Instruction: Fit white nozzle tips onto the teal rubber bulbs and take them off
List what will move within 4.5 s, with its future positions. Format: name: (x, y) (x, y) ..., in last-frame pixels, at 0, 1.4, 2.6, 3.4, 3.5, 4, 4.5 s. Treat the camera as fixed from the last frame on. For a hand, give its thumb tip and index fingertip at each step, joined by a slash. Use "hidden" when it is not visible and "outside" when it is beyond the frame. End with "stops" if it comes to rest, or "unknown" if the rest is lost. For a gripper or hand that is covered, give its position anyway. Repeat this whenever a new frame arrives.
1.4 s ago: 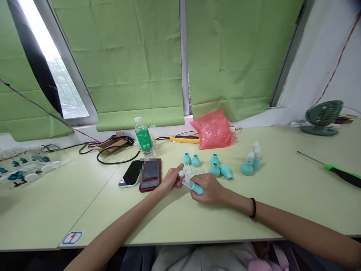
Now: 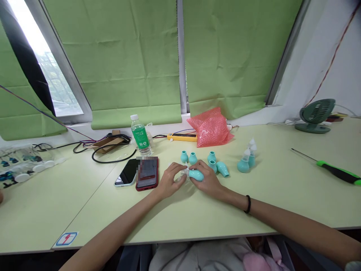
white nozzle tip: (184, 174) (185, 173) (177, 184) stops
left hand: (184, 174)/(189, 168) (186, 175)/(189, 175) (186, 172)/(187, 174) (186, 174)/(187, 173) (186, 174)/(187, 173) (187, 172)/(187, 174) (180, 164)/(180, 168)
right hand: (193, 177)/(189, 170) (194, 176)/(191, 172) (198, 175)/(190, 172) (201, 174)/(192, 171) (201, 174)/(192, 171) (198, 175)/(191, 171) (196, 171)/(195, 165)

